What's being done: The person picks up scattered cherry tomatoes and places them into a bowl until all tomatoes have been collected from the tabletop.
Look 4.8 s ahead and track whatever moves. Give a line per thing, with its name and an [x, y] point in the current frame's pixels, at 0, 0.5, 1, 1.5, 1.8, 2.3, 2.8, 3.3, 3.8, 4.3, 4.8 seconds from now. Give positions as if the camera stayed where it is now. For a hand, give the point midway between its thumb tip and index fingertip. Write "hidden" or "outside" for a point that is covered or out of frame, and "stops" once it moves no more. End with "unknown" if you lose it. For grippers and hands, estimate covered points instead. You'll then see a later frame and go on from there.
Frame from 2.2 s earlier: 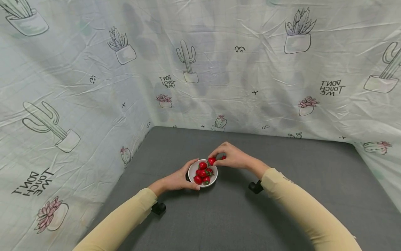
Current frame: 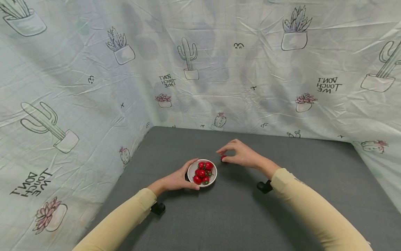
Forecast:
right hand: [218, 157] [226, 155] [233, 154] [236, 152] [236, 151] [236, 152] [236, 154] [237, 156] [238, 157] [238, 157] [234, 154]

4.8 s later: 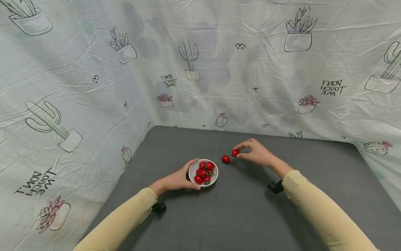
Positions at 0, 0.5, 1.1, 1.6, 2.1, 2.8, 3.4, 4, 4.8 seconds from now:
red cherry tomato: [236, 153] [226, 156] [216, 162] [213, 170] [212, 176] stops
right hand: [234, 154] [224, 157] [214, 163] [211, 171] [212, 172] [215, 166] [223, 156] [225, 152] [223, 155]

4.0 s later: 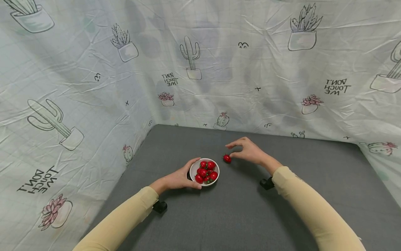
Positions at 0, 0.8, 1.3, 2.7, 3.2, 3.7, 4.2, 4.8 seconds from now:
red cherry tomato: [227, 158] [227, 158] [227, 158] [226, 156] [223, 153] [215, 160] [207, 172] hidden
right hand: [227, 152] [225, 155] [225, 157] [225, 156] [221, 155] [213, 161] [205, 174] unknown

